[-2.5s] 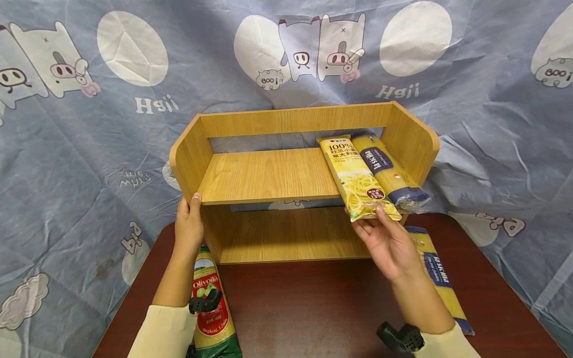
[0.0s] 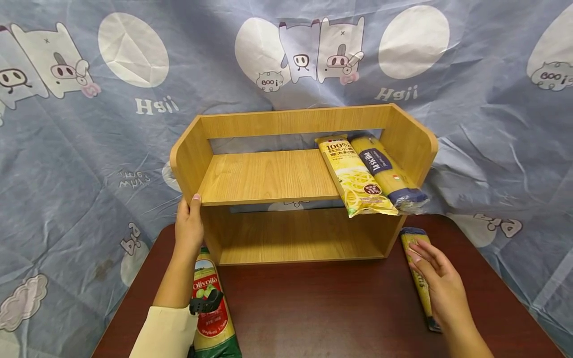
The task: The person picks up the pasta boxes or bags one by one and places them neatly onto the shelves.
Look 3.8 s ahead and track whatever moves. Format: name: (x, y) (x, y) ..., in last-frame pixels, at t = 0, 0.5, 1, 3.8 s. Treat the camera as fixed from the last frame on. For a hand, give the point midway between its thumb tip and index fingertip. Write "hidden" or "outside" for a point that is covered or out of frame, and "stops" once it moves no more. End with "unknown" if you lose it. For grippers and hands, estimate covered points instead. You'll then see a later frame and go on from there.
right hand: (422, 248) (435, 258) (441, 269) (438, 294)

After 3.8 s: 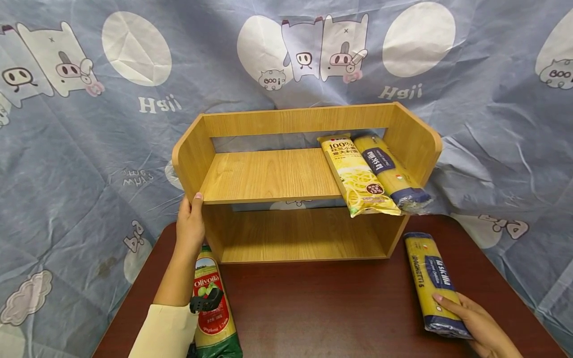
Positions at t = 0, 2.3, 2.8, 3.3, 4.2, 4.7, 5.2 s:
blue and yellow La Sicilia spaghetti pack: (434, 281) hidden hidden (465, 217) (426, 211) (395, 215) (369, 221)

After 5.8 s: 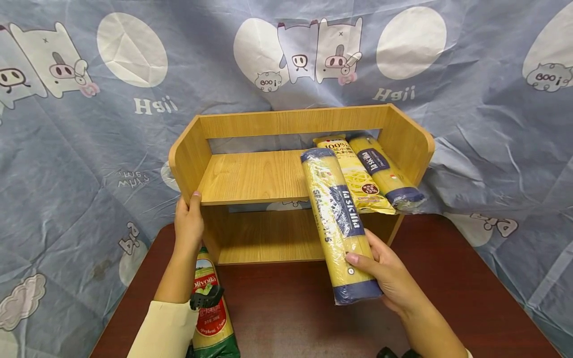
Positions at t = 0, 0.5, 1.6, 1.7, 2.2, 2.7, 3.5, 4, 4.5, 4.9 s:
blue and yellow La Sicilia spaghetti pack: (338, 224) (328, 223) (322, 206) (321, 205) (321, 196) (321, 197) (319, 190) (317, 182) (316, 176) (316, 176)
right hand: (352, 244) (340, 240) (340, 225) (340, 224) (341, 213) (339, 225) (326, 221) (326, 206) (326, 198) (327, 204)

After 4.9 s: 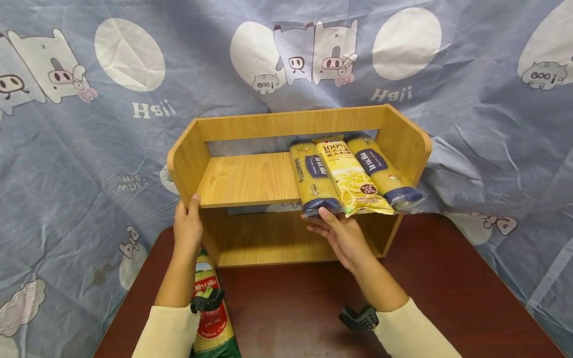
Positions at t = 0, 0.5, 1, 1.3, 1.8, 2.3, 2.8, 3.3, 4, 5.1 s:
green and red Olivoila spaghetti pack: (211, 310) (211, 310) (211, 310) (211, 310) (211, 310) (211, 310) (209, 308) (210, 306) (207, 309) (198, 304)
left hand: (201, 191) (201, 192) (194, 211) (192, 226) (192, 255) (194, 281) (203, 294) (208, 304) (208, 300) (193, 291)
right hand: (325, 205) (326, 232) (353, 219) (381, 195) (439, 147) (424, 138) stops

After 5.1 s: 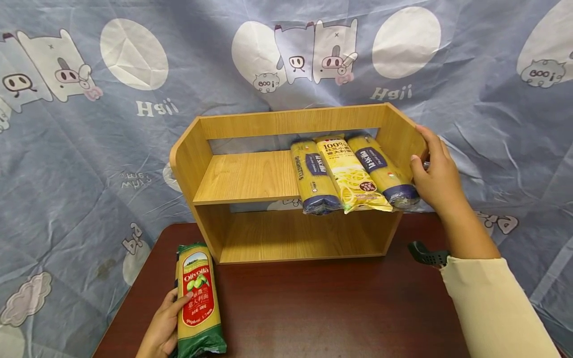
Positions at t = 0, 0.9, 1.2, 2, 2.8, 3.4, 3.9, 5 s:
green and red Olivoila spaghetti pack: (199, 297) (188, 289) (191, 285) (205, 276) (226, 260) (232, 249) (234, 240) (241, 208)
left hand: (194, 286) (193, 284) (198, 281) (211, 275) (230, 255) (236, 242) (238, 229) (240, 200)

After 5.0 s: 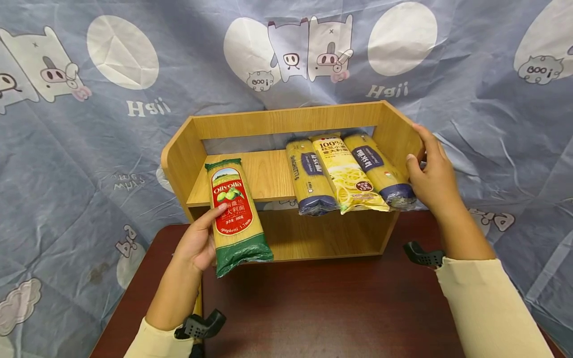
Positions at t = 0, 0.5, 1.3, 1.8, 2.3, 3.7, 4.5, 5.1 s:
green and red Olivoila spaghetti pack: (235, 210) (235, 210) (235, 210) (238, 203) (243, 200) (254, 192) (272, 181) (273, 181)
left hand: (234, 202) (224, 209) (226, 220) (231, 211) (234, 212) (245, 210) (263, 196) (263, 196)

